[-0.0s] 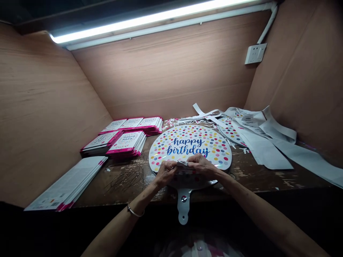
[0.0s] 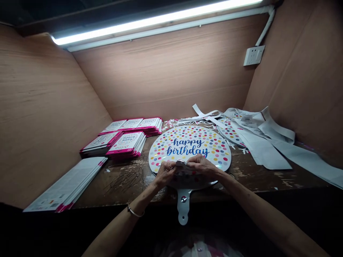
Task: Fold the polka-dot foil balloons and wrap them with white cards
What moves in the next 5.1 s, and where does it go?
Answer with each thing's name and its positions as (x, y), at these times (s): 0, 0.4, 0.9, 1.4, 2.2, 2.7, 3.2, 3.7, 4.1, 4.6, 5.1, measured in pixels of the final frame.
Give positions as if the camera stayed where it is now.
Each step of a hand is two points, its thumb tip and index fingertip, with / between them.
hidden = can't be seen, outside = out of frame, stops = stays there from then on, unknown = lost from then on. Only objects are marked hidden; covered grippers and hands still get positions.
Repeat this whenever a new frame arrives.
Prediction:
polka-dot happy birthday foil balloon: (189, 152) (189, 153) (183, 148) (185, 152) (187, 140) (185, 138) (186, 93) (199, 132) (206, 155) (191, 155) (195, 156)
left hand: (181, 165)/(180, 172) (179, 167)/(181, 175) (171, 188)/(178, 179) unknown
right hand: (187, 165)/(189, 170) (187, 166)/(191, 168) (189, 141)/(195, 146) (215, 165)/(204, 162) (209, 136)/(212, 141) (215, 152)/(206, 146) (224, 79)/(227, 81) (247, 158)/(236, 155) (249, 183)/(236, 179) (170, 144)/(169, 144) (172, 144)/(171, 142)

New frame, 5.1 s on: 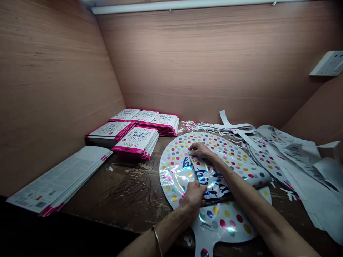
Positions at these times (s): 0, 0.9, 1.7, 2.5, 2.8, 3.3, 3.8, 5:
polka-dot happy birthday foil balloon: (217, 177) (222, 180) (195, 176) (196, 190) (196, 189) (195, 172) (189, 173) (192, 160)
right hand: (191, 155)/(189, 150) (194, 156)/(194, 155) (206, 222)/(198, 217) (198, 159)/(194, 151) unknown

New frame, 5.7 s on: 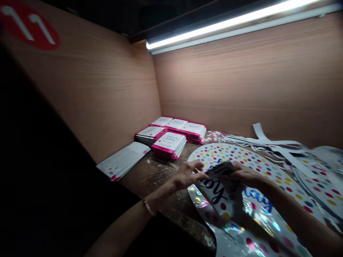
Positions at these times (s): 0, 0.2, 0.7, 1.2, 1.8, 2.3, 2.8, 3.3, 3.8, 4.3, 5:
polka-dot happy birthday foil balloon: (222, 186) (220, 186) (224, 180) (279, 176) (269, 180) (256, 186) (243, 186) (237, 182) (233, 182) (231, 178) (231, 189)
white card sleeve with pink trim: (123, 159) (124, 158) (125, 160) (216, 184) (204, 181) (205, 182) (202, 182) (203, 180) (208, 181) (206, 179) (203, 197)
left hand: (203, 175)/(200, 167) (133, 173)/(128, 160) (105, 170)/(109, 167) (211, 208)/(204, 197) (246, 209)/(231, 198) (248, 213)/(231, 199) (247, 212)/(234, 202) (246, 210)/(236, 202) (240, 193)/(241, 198) (242, 195)/(234, 200) (197, 199)/(202, 180)
right hand: (225, 177)/(225, 180) (224, 179)/(223, 179) (230, 173)/(231, 171) (288, 174)/(296, 176) (278, 179)/(285, 179) (257, 177)/(261, 176) (246, 178)/(249, 179) (235, 189)/(226, 182) (231, 189)/(223, 180) (223, 190)/(219, 177) (220, 210)/(219, 212)

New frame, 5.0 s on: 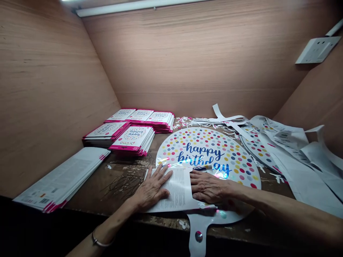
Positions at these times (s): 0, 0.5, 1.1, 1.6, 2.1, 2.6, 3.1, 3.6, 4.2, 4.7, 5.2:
white card sleeve with pink trim: (174, 189) (165, 185) (179, 183) (184, 177) (184, 178) (183, 177) (183, 177) (184, 177) (184, 177) (182, 178) (180, 180)
thin white adhesive backing strip: hidden hidden hidden hidden hidden hidden hidden hidden hidden (199, 177) (269, 188)
left hand: (170, 192)/(173, 172) (159, 185)/(164, 166) (176, 173)/(175, 161) (200, 190)/(195, 171) (200, 190)/(195, 171) (199, 186)/(193, 168) stops

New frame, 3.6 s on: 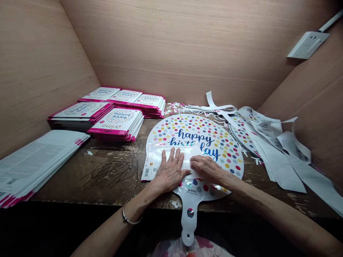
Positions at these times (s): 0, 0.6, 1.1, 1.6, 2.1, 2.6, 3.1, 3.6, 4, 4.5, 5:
white card sleeve with pink trim: (174, 163) (174, 163) (174, 164) (171, 166) (165, 170) (164, 168) (159, 173) (159, 169) (160, 166) (155, 175) (181, 168)
thin white adhesive backing strip: hidden hidden (190, 162) (251, 169) (260, 176) (260, 176) (260, 176) (260, 176) (260, 176) hidden hidden
right hand: (194, 167)/(194, 170) (194, 165)/(194, 169) (194, 172)/(193, 174) (238, 177)/(231, 174) (184, 196)/(178, 182) (180, 197)/(179, 186) (180, 195)/(181, 197) (175, 178)/(175, 180) (168, 186)/(174, 177) (170, 194)/(173, 188) (202, 158)/(184, 153)

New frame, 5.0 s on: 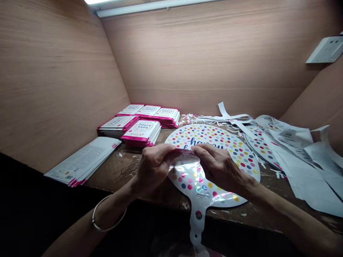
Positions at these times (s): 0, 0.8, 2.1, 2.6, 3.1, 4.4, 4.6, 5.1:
polka-dot happy birthday foil balloon: (210, 157) (210, 157) (210, 157) (210, 157) (208, 156) (208, 143) (207, 147) (207, 142)
white card sleeve with pink trim: (183, 158) (184, 199) (168, 108) stops
left hand: (178, 153)/(181, 155) (189, 159)/(189, 161) (158, 114)/(159, 114) (171, 112)/(172, 114) (199, 164)/(203, 161) (188, 155)/(189, 140) (176, 143)/(177, 139) (174, 139)/(171, 142)
right hand: (204, 157)/(191, 154) (198, 168)/(195, 166) (213, 158)/(209, 156) (212, 189)/(207, 174) (203, 182)/(202, 185) (214, 137)/(220, 145) (219, 163)/(214, 153) (248, 165)/(243, 169)

